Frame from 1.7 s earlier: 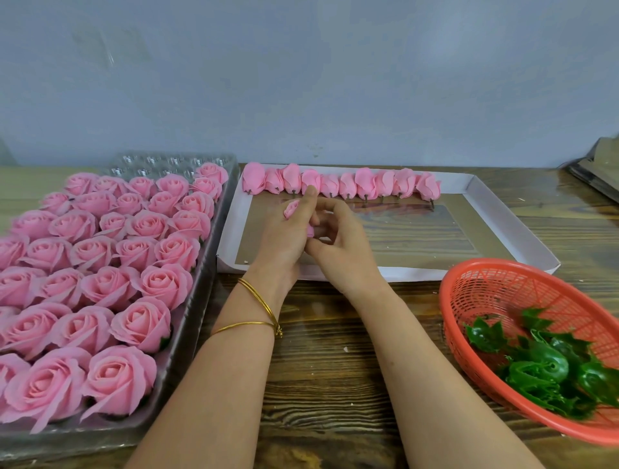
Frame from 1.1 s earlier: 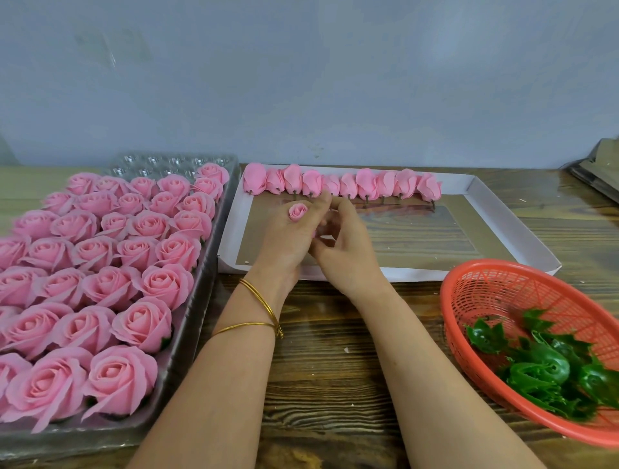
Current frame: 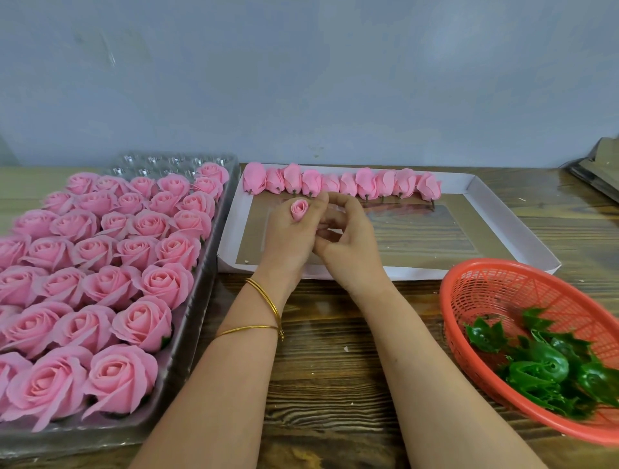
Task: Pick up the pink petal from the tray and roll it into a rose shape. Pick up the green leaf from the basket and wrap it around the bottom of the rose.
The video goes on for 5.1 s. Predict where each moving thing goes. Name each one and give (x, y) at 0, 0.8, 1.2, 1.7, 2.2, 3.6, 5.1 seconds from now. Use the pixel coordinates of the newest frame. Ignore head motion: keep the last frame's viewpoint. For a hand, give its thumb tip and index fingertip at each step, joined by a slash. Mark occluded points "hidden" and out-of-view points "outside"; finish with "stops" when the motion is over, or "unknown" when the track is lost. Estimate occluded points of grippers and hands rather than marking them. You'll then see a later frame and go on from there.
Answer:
pink rose bud: (300, 210) (314, 223) (313, 223) (311, 220) (308, 215) (308, 216) (300, 216)
green leaf calyx: (486, 336) (486, 336) (486, 336) (486, 336) hidden (480, 326) (343, 217)
left hand: (324, 195)/(333, 207) (338, 210)/(334, 235) (334, 212)/(328, 237) (332, 202)/(343, 223) (327, 195)/(325, 227) (327, 199)/(326, 227) (323, 204)/(325, 223)
right hand: (307, 234)/(318, 200) (315, 215)/(322, 201) (315, 219)/(317, 203) (316, 204)/(321, 198) (412, 149)/(405, 127) (496, 327)/(464, 319) (347, 212)/(334, 210)

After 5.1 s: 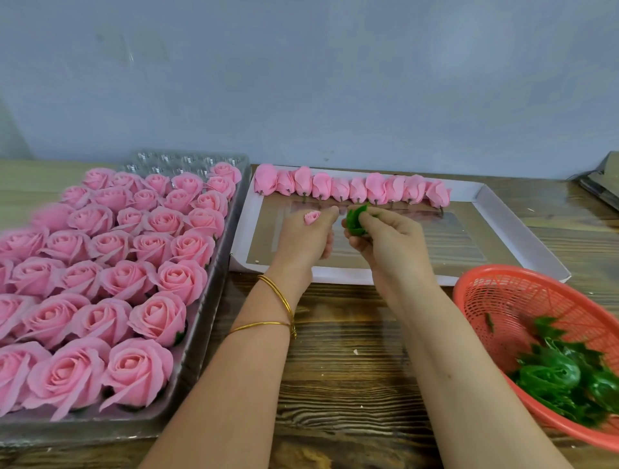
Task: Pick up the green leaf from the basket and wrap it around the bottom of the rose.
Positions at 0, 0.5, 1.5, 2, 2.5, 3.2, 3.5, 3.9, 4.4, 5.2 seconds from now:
green leaf calyx: (356, 220) (359, 229) (339, 226) (328, 226) (319, 228) stops
left hand: (335, 207)/(336, 225) (342, 195)/(347, 222) (308, 185)/(317, 210) (296, 176)/(310, 205) (301, 174)/(317, 208) (299, 174)/(315, 210) (300, 174)/(316, 208) (302, 175)/(317, 207) (301, 174)/(317, 208) (305, 175)/(324, 209)
right hand: (358, 216)/(347, 213) (365, 233)/(346, 211) (339, 233)/(336, 212) (327, 240)/(330, 214) (313, 241)/(316, 217) (319, 236)/(316, 217) (314, 239)/(318, 216) (313, 245)/(319, 217) (321, 235)/(320, 216) (317, 244)/(318, 219)

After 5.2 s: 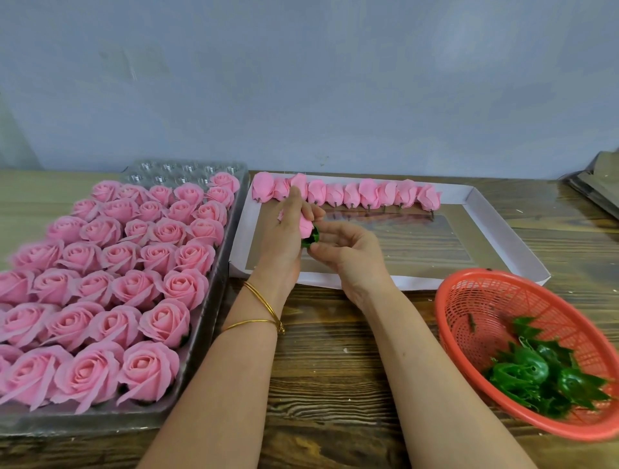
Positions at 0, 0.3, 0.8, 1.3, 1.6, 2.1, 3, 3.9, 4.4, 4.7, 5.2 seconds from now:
left hand: (298, 187)/(316, 219) (298, 188)/(314, 220) (299, 187)/(314, 219) (300, 186)/(321, 217) (303, 187)/(329, 211) (300, 189)/(313, 218) (307, 191)/(334, 213) (311, 192)/(335, 202) (305, 192)/(321, 221) (305, 191)/(324, 221) (313, 194)/(335, 203)
right hand: (311, 251)/(311, 227) (314, 242)/(311, 227) (314, 243)/(311, 226) (310, 247)/(314, 226) (310, 248)/(319, 225) (317, 240)/(315, 230) (308, 246)/(316, 223) (309, 244)/(318, 223) (314, 238)/(312, 227) (314, 234)/(302, 231) (304, 245)/(312, 223)

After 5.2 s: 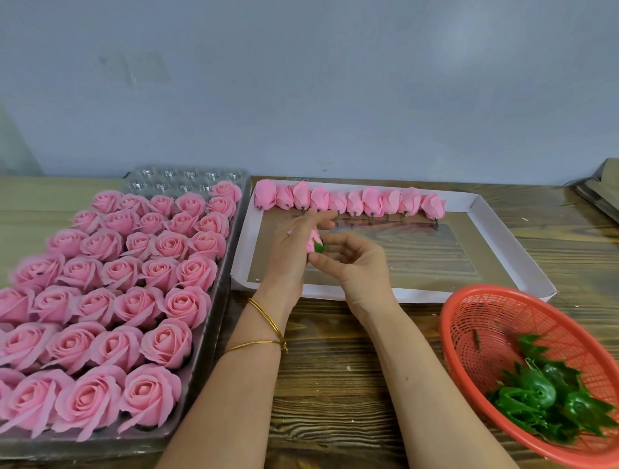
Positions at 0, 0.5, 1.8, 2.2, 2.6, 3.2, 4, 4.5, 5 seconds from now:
pink rose bud: (312, 240) (308, 241) (312, 234) (312, 231) (308, 231) (330, 246) (333, 244) (328, 240) (343, 257)
left hand: (316, 208)/(339, 217) (307, 207)/(321, 238) (335, 209)/(340, 218) (353, 243)/(348, 235) (344, 224)/(341, 235) (350, 240)/(352, 254) (339, 246)/(347, 256) (333, 244)/(338, 260) (350, 263)/(351, 270)
right hand: (307, 259)/(315, 237) (312, 254)/(309, 240) (311, 255)/(305, 237) (315, 262)/(307, 232) (310, 255)/(303, 231) (340, 224)/(330, 229) (312, 237)/(314, 219) (312, 241)/(314, 260) (349, 218)/(329, 237)

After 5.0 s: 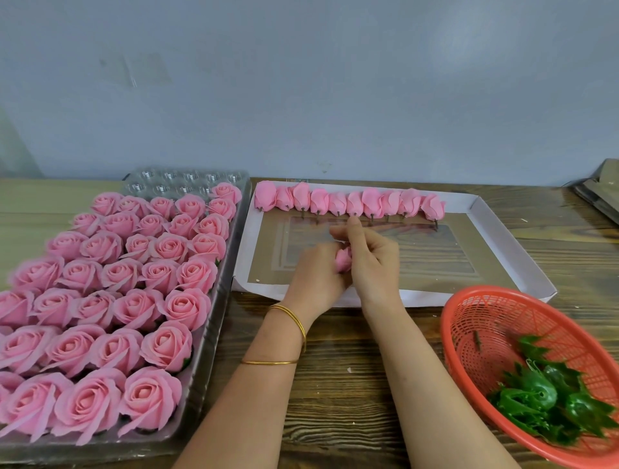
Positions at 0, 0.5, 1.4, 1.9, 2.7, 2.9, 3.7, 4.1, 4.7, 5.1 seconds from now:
left hand: (350, 264)/(352, 272) (350, 246)/(351, 249) (346, 284)/(346, 270) (348, 297)/(354, 283) (339, 268)/(339, 239) (343, 266)/(350, 252) (345, 259)/(352, 268) (346, 247)/(348, 250) (338, 263)/(335, 235) (347, 282)/(358, 274)
right hand: (349, 219)/(329, 239) (318, 234)/(315, 229) (345, 214)/(323, 217) (333, 222)/(308, 246) (310, 244)/(304, 228) (308, 245)/(317, 220) (335, 229)/(316, 240) (319, 233)/(313, 232) (308, 236)/(327, 221) (355, 209)/(335, 217)

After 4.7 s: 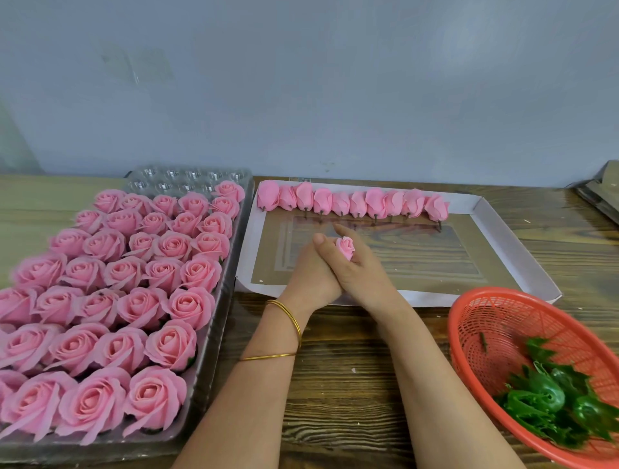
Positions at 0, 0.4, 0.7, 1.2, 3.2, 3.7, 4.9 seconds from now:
pink rose bud: (344, 248) (343, 251) (344, 258) (338, 250) (321, 232) (310, 223) (325, 224)
left hand: (342, 263)/(339, 235) (351, 282)/(362, 274) (361, 289)/(370, 263) (357, 279)/(361, 256) (343, 249)/(339, 234) (353, 226)/(337, 232) (360, 222)/(318, 183)
right hand: (313, 235)/(331, 221) (361, 209)/(339, 216) (342, 217)/(319, 244) (352, 211)/(304, 227) (326, 226)/(313, 221) (336, 255)/(310, 233) (328, 241)/(319, 229)

